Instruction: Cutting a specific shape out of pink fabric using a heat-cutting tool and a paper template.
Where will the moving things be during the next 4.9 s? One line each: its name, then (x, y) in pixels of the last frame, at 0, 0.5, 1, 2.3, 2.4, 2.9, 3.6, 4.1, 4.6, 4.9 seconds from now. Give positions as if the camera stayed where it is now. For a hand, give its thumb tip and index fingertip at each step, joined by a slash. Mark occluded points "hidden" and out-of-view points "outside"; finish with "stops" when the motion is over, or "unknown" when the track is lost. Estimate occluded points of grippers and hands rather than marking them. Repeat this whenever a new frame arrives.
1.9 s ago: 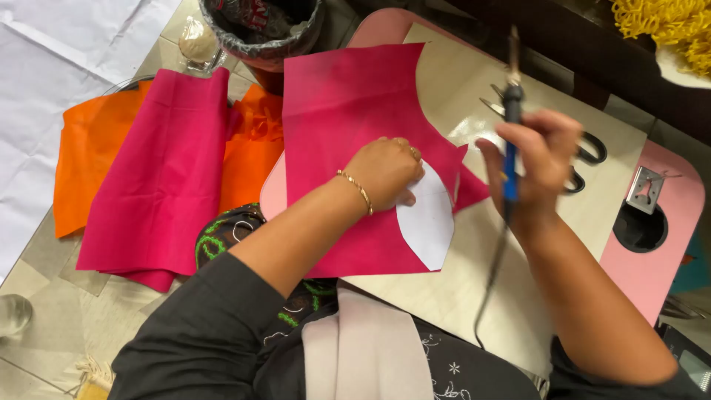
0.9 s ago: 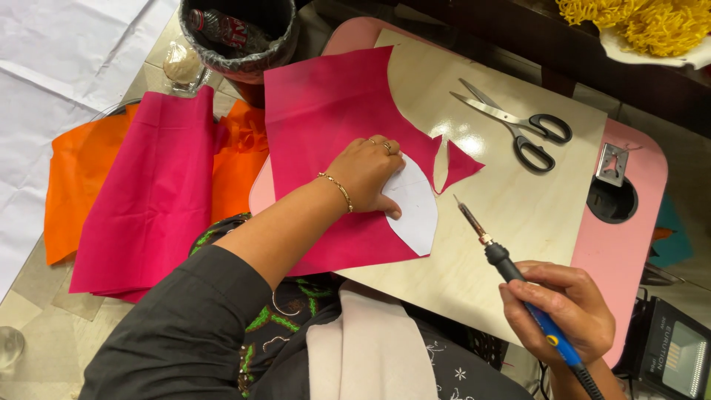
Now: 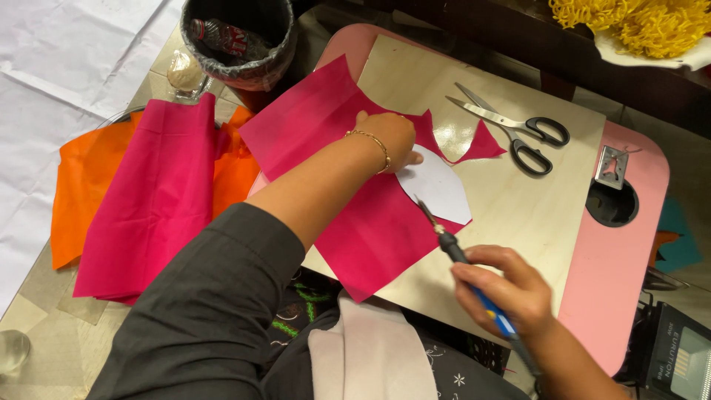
blue-handled soldering iron: (460, 260) (417, 230) (409, 223) (407, 222) (407, 223) (410, 226) (409, 225) (413, 228) (419, 233) (421, 233)
left hand: (421, 156)/(396, 156) (405, 170)/(411, 150) (401, 155)/(407, 151) (401, 143)/(406, 152) (402, 144)/(407, 152) (398, 149)/(406, 152) (399, 176)/(401, 151) (398, 175)/(402, 152) (397, 174)/(401, 152) (400, 179)/(403, 154)
right hand: (457, 276)/(458, 266) (414, 242)/(413, 239) (404, 233)/(404, 231) (401, 233)/(402, 229) (402, 235)/(403, 231) (406, 237)/(406, 234) (411, 233)/(406, 229) (413, 237)/(409, 235) (417, 242)/(415, 236) (419, 242)/(417, 237)

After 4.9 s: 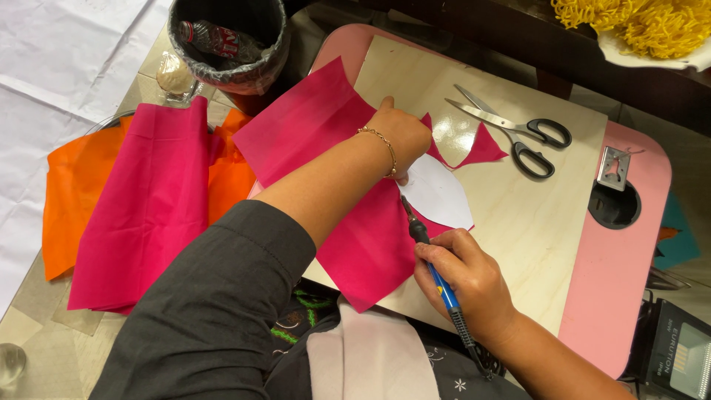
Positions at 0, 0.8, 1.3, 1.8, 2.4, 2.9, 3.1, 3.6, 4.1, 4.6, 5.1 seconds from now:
blue-handled soldering iron: (424, 244) (430, 248) (435, 251) (443, 248) (451, 250) (458, 250) (461, 250) (467, 251) (470, 250) (475, 252) (484, 249)
left hand: (401, 184)/(403, 159) (405, 189)/(403, 162) (399, 181)/(406, 166) (408, 188)/(411, 163) (409, 192)/(411, 164) (413, 196)/(415, 165) (417, 200)/(416, 165) (415, 199)/(417, 167) (416, 194)/(416, 167) (416, 200)/(416, 165) (422, 205)/(421, 161)
right hand: (422, 253)/(420, 249) (427, 258)/(427, 252) (433, 260)/(432, 254) (441, 260)/(438, 258) (447, 262)/(445, 258) (455, 262)/(453, 256) (459, 263)/(456, 257) (466, 263)/(463, 257) (472, 261)/(467, 256) (476, 262)/(471, 257) (484, 262)/(480, 255)

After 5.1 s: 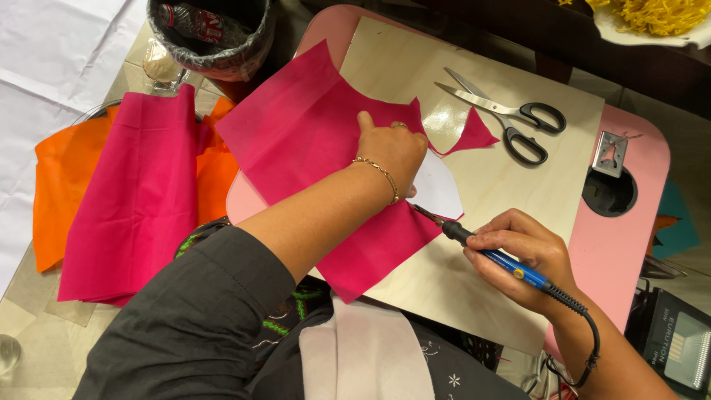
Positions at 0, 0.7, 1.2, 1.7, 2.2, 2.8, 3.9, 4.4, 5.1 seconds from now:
blue-handled soldering iron: (471, 239) (476, 240) (480, 242) (485, 243) (490, 243) (497, 244) (508, 246) (510, 247) (517, 248)
left hand: (412, 194)/(411, 148) (408, 193)/(411, 147) (400, 190)/(411, 153) (414, 202)/(415, 144) (425, 209)/(414, 148) (424, 209)/(413, 143) (414, 191)/(432, 203) (408, 196)/(436, 208) (408, 196)/(436, 210)
right hand: (471, 252)/(467, 245) (475, 255)/(473, 245) (477, 257)/(479, 248) (482, 260)/(486, 249) (487, 259)/(489, 248) (493, 261)/(498, 250) (507, 262)/(508, 251) (510, 264)/(509, 250) (516, 265)/(516, 252)

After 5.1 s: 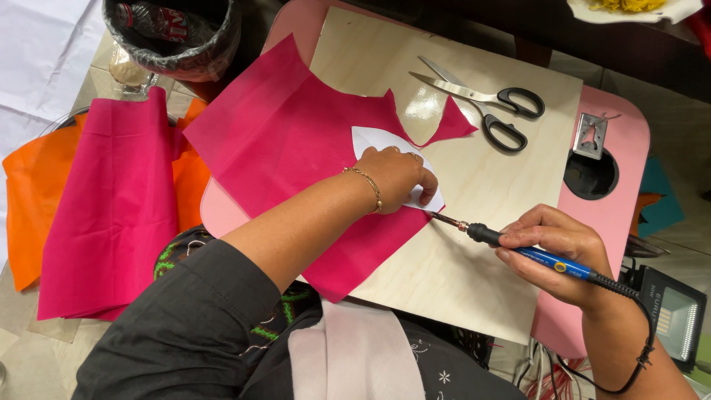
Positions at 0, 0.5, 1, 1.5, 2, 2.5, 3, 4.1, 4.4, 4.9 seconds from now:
blue-handled soldering iron: (501, 239) (507, 240) (510, 241) (513, 241) (517, 242) (521, 242) (551, 234) (524, 179) (519, 177) (516, 170)
left hand: (391, 191)/(420, 204) (391, 192)/(421, 204) (392, 192)/(424, 205) (396, 191)/(424, 205) (394, 191)/(423, 206) (391, 191)/(424, 206) (424, 204)/(427, 202) (425, 199)/(428, 195) stops
right hand: (502, 256)/(501, 243) (508, 258)/(507, 243) (510, 258)/(510, 242) (512, 259)/(511, 244) (517, 260)/(517, 244) (522, 259)/(522, 243) (546, 247)/(554, 236) (527, 175)/(537, 177) (521, 173)/(529, 171) (520, 166)/(527, 165)

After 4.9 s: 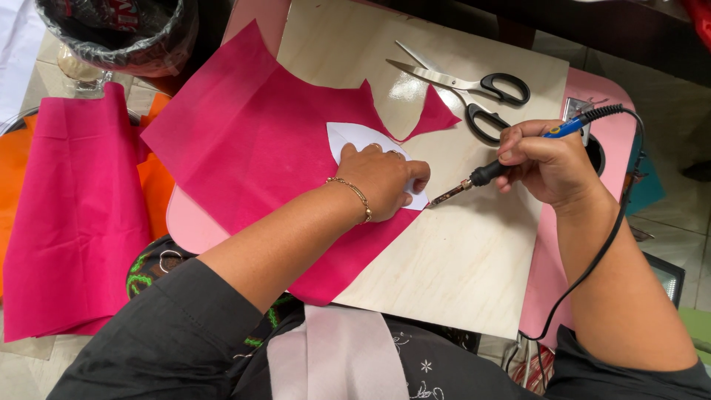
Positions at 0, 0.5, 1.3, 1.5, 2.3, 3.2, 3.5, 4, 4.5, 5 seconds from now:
blue-handled soldering iron: (501, 166) (501, 158) (524, 153) (641, 159) (587, 150) (580, 169) stops
tiny pink fabric sliver: hidden hidden hidden hidden hidden (430, 201) (436, 211) (445, 226) stops
left hand: (408, 196)/(412, 193) (407, 196)/(411, 193) (407, 195)/(411, 193) (406, 192)/(413, 192) (414, 195)/(413, 197) (408, 201)/(411, 196) (407, 202)/(410, 197) (406, 202)/(409, 197) (403, 202)/(402, 196) (365, 262)/(366, 212)
right hand: (505, 160)/(512, 158) (502, 149)/(508, 147) (528, 143)/(534, 143) (635, 151)/(653, 159) (596, 163)/(576, 159) (441, 227)/(441, 230) (440, 233)/(448, 236) (440, 212)/(425, 203) (407, 176)/(395, 164) (401, 180)/(394, 165)

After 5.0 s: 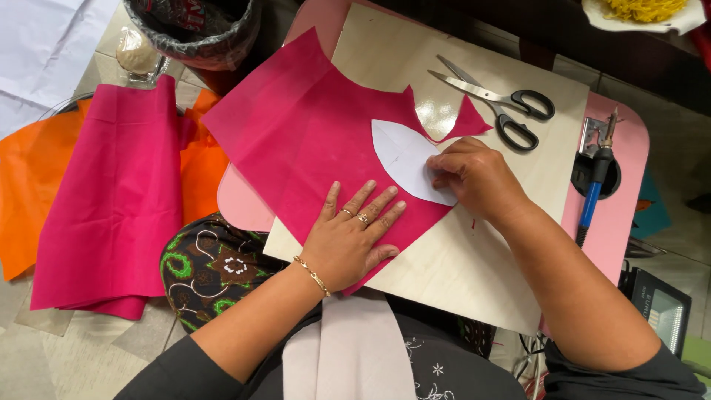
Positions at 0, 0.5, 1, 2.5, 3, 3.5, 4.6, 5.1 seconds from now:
blue-handled soldering iron: (598, 180) (598, 180) (598, 180) hidden (710, 188) (468, 121) (409, 92) (405, 95)
white petal-shaped paper template: (412, 161) (412, 160) (412, 159) (398, 183) (383, 202) (381, 202) (381, 195) (381, 195)
left hand: (399, 250)/(402, 205) (391, 248)/(402, 206) (427, 207)/(420, 164) (410, 206)/(413, 174) (404, 228)/(403, 199) (428, 251)/(401, 197) (429, 228)/(399, 190) (432, 234)/(399, 182)

